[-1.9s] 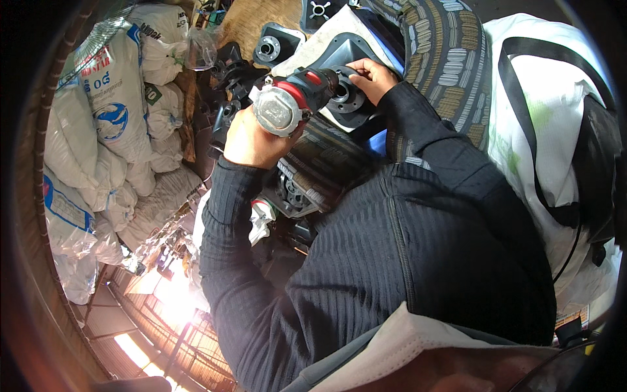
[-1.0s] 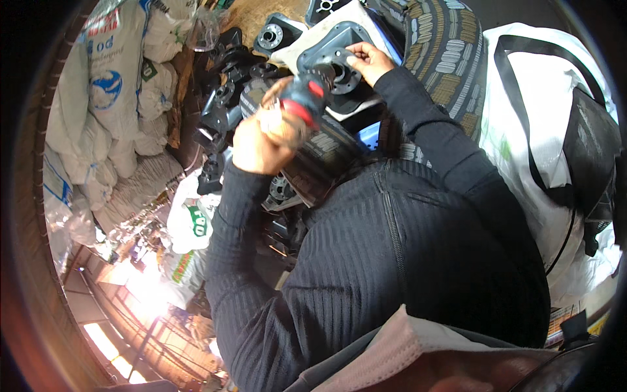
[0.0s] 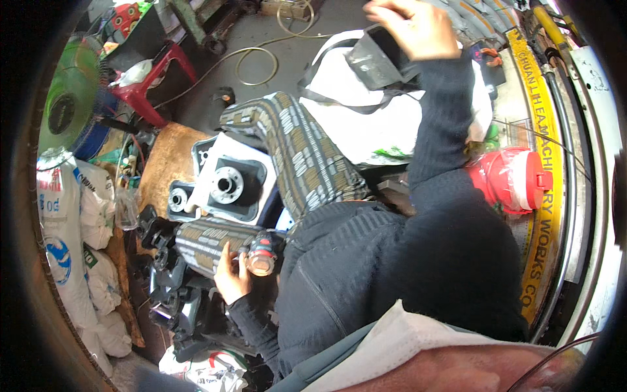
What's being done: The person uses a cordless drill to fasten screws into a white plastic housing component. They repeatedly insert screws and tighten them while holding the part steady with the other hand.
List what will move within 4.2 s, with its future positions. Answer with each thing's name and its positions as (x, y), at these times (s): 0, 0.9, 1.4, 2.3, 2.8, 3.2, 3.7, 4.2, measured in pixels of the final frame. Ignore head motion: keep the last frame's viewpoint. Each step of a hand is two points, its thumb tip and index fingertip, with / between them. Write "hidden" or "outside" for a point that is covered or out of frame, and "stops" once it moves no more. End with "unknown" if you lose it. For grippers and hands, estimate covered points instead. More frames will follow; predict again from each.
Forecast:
handful of silver screws: hidden hidden (397, 48) (271, 160) (255, 208) (259, 188) (264, 175) (262, 176)
left hand: (243, 256)/(228, 243) (240, 265)/(225, 253) (242, 261)/(228, 248) (243, 190)/(233, 176) (256, 213)/(239, 204) (235, 206)/(231, 202) stops
right hand: (369, 24)/(367, 19) (386, 45)/(388, 46) (388, 33)/(391, 41) (253, 134)/(267, 152) (237, 197)/(240, 210) (245, 177)/(242, 187) (255, 166)/(245, 169) (253, 159)/(239, 172)

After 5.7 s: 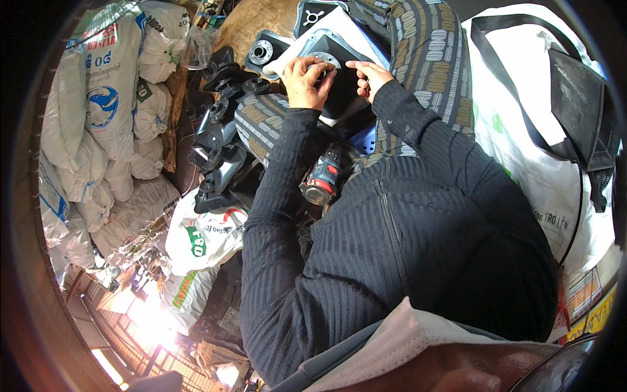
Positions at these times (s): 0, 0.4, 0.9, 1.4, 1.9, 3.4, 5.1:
red and gray cordless drill: (324, 176) (324, 176) (327, 172) (263, 125) (268, 122) (287, 109) (296, 106)
black plastic horn housing with flange: (331, 69) (324, 70) (321, 75) (319, 73) (319, 70) (324, 58) (340, 47)
left hand: (333, 75)/(330, 68) (334, 78)/(333, 69) (323, 192)/(315, 159) (284, 152)/(271, 137) (287, 146)/(276, 129) (302, 134)/(294, 114) (301, 124)/(291, 107)
right hand: (358, 64)/(348, 65) (349, 58)/(343, 59) (327, 54)/(334, 59) (325, 63)/(334, 67) (325, 63)/(332, 67) (321, 64)/(334, 75) (326, 85)/(325, 78)

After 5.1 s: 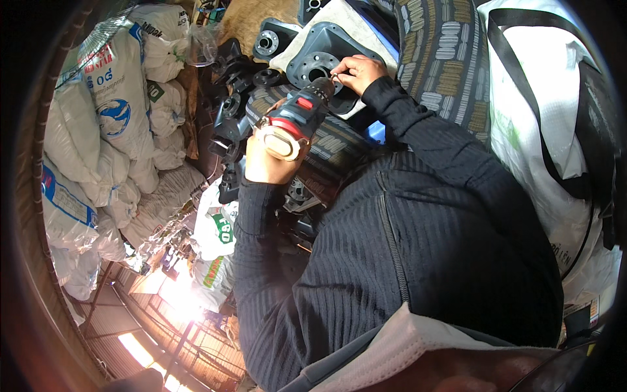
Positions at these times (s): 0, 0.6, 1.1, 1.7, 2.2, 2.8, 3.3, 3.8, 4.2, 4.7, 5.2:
red and gray cordless drill: (298, 116) (308, 107) (315, 133) (333, 179) (333, 179) (333, 179) (333, 179) (333, 179) (333, 179) (335, 169) (296, 190)
black plastic horn housing with flange: (328, 66) (329, 52) (315, 64) (198, 223) (225, 149) (227, 158) (234, 163) stops
black plastic horn housing: (312, 7) (312, 7) (312, 7) (312, 7) (324, 5) outside (336, 61) (337, 62) (328, 56) (329, 61) (329, 61)
round black flange with holes: hidden hidden hidden hidden hidden hidden hidden (246, 140) (326, 63) (323, 69) (323, 69)
handful of silver screws: hidden hidden hidden hidden hidden hidden hidden hidden hidden (368, 69) (357, 87)
left hand: (306, 131)/(294, 115) (310, 136)/(302, 107) (320, 157)/(307, 131) (241, 173)/(233, 167) (240, 151)/(246, 155) (264, 162)/(265, 164) (299, 173)/(285, 173) (248, 149)/(232, 142) (349, 83)/(344, 60) (334, 183)/(323, 152) (316, 187)/(289, 158)
right hand: (333, 78)/(332, 71) (330, 62)/(336, 66) (330, 56)/(333, 58) (265, 101)/(259, 97) outside outside (346, 49)/(339, 41) (369, 23)/(356, 26) (357, 32)/(354, 34) (354, 53)/(336, 43) (339, 70)/(329, 60)

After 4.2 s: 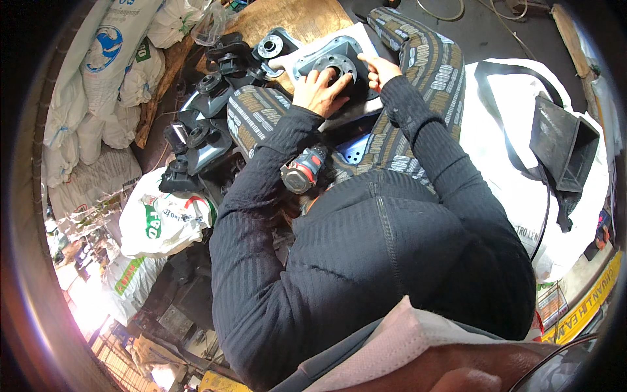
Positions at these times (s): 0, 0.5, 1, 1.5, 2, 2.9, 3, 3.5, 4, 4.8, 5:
red and gray cordless drill: (305, 169) (311, 167) (294, 152) (294, 149) (313, 161) (271, 97) (267, 97) (263, 81) (279, 66) (280, 70) (292, 99)
round black flange with holes: (333, 72) (332, 72) (332, 72) (332, 72) (332, 72) (329, 78) (323, 79) (321, 75) (325, 78) (329, 73) (333, 69)
handful of silver screws: hidden (368, 86) (355, 97) (350, 99) (346, 100) hidden hidden hidden hidden hidden (369, 86)
left hand: (343, 96)/(350, 73) (301, 186)/(301, 150) (306, 164)/(289, 126) (302, 170)/(285, 135) (307, 164)/(292, 123) (276, 127)/(268, 103) (274, 123)/(268, 100) (270, 110)/(263, 90) (283, 91)/(275, 72) (291, 95)/(279, 75) (302, 130)/(298, 105)
right hand: (365, 57)/(361, 59) (363, 69)/(351, 57) (347, 77)/(341, 67) (343, 76)/(337, 69) (343, 78)/(334, 69) (338, 68)/(342, 75) (337, 67)/(342, 75) (330, 66)/(335, 76) (335, 76)/(343, 80) (351, 69)/(350, 69) (374, 70)/(354, 63)

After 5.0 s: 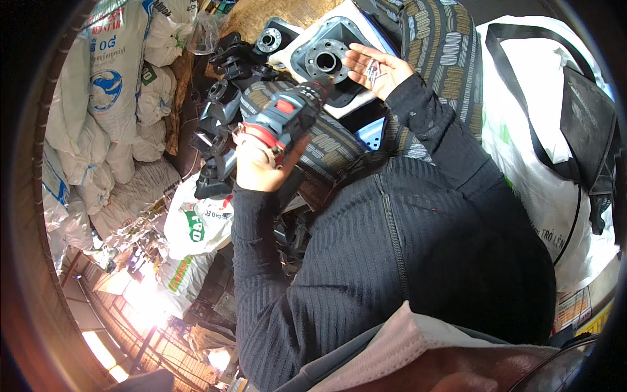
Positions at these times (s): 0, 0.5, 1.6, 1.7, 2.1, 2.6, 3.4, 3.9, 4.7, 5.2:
red and gray cordless drill: (279, 120) (297, 121) (273, 145) (274, 146) (275, 153) (268, 131) (283, 82) (303, 115) (306, 124) (286, 136)
handful of silver screws: (373, 71) (360, 88) (367, 99) (368, 102) (370, 107) hidden hidden hidden (367, 89) (374, 96)
left hand: (302, 141)/(292, 118) (314, 144)/(307, 121) (290, 164)/(281, 152) (291, 168)/(280, 154) (292, 178)/(278, 155) (289, 153)/(279, 132) (288, 105)/(284, 87) (300, 137)/(296, 106) (325, 146)/(317, 127) (310, 157)/(301, 140)
right hand: (374, 51)/(351, 48) (356, 53)/(329, 74) (345, 87)/(334, 87) (346, 88)/(334, 89) (344, 96)/(335, 100) (367, 53)/(356, 57) (342, 58)/(348, 62) (342, 65)/(346, 70) (370, 51)/(339, 66) (355, 75)/(341, 73)

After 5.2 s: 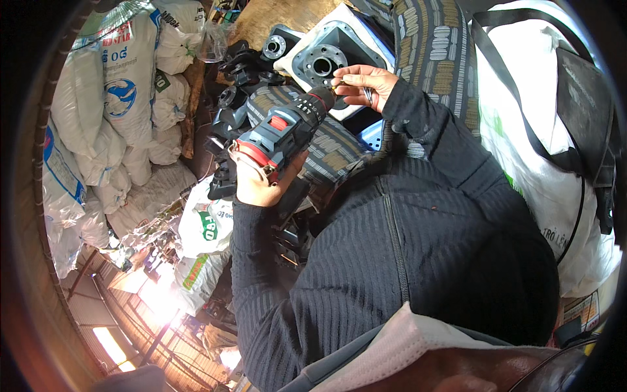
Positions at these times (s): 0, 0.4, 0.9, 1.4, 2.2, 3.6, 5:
red and gray cordless drill: (279, 136) (282, 143) (290, 103) (300, 94) (288, 107) (305, 134) (285, 81)
handful of silver screws: (368, 95) (371, 98) hidden hidden (370, 77) (370, 91) hidden
left hand: (302, 156)/(293, 140) (299, 157)/(295, 140) (301, 128)/(294, 108) (303, 117)/(299, 88) (307, 126)/(302, 109) (315, 148)/(307, 119) (280, 101)/(290, 76)
right hand: (348, 76)/(336, 74) (346, 78)/(335, 79) (347, 57)/(346, 58) (341, 58)/(342, 66) (374, 45)/(353, 52) (349, 64)/(342, 70) (333, 73)/(337, 74)

